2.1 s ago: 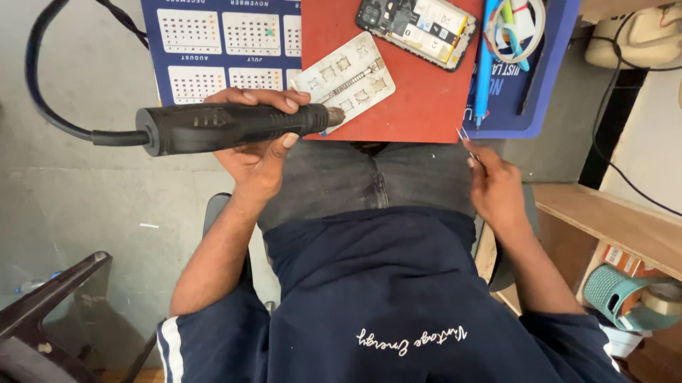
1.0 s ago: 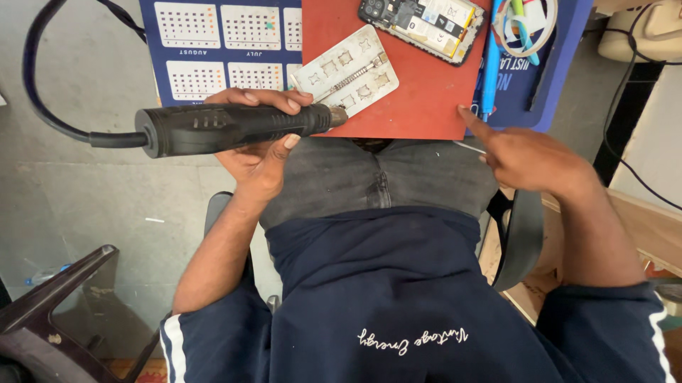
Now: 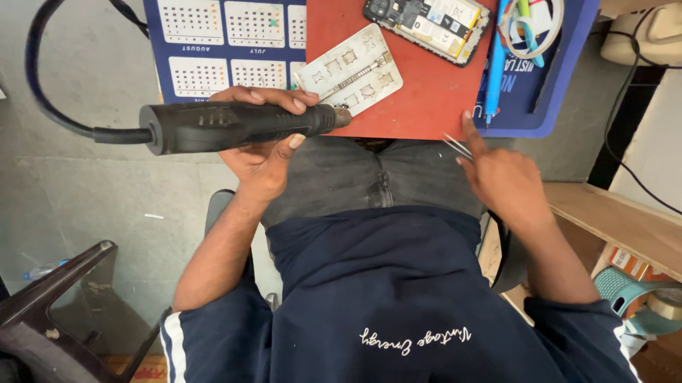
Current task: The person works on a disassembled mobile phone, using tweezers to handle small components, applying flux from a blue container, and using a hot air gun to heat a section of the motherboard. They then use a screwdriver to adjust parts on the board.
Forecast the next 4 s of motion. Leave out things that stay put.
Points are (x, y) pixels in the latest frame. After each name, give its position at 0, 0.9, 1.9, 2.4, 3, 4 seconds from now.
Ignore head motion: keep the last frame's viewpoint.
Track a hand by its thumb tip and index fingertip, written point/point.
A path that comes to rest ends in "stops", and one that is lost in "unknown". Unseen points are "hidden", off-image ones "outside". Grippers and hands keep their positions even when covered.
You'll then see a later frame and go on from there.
metal tweezers: (459, 147) (379, 151) (375, 149) stops
right hand: (460, 162)/(468, 112) (379, 146)/(366, 144) (374, 142)/(360, 144) (376, 146)/(360, 147) (367, 146)/(353, 148) (374, 149)/(360, 145)

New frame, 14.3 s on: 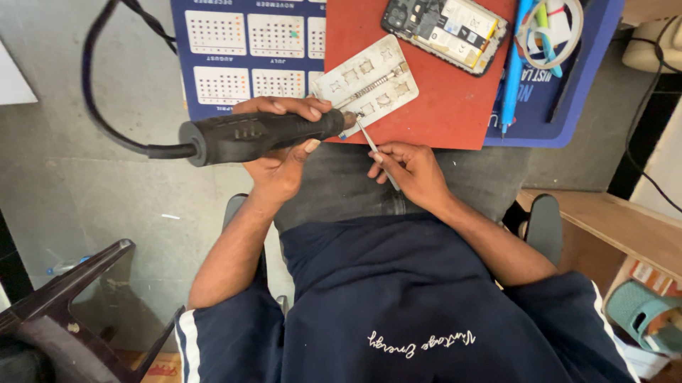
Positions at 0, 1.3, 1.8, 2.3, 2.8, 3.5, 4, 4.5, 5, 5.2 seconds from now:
black hot air gun: (264, 134) (289, 121) (286, 122) (277, 129) (270, 130) stops
left hand: (316, 139)/(280, 108) (329, 132)/(296, 100) (329, 133)/(295, 104) (325, 135)/(290, 108) (319, 139)/(284, 110) stops

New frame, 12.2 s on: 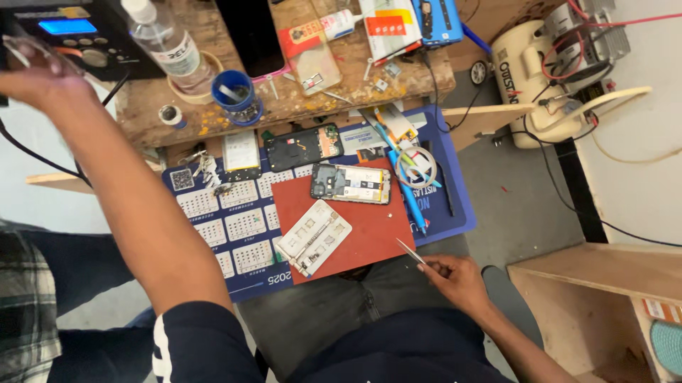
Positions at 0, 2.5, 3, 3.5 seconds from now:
metal tweezers: (416, 256) (392, 218) stops

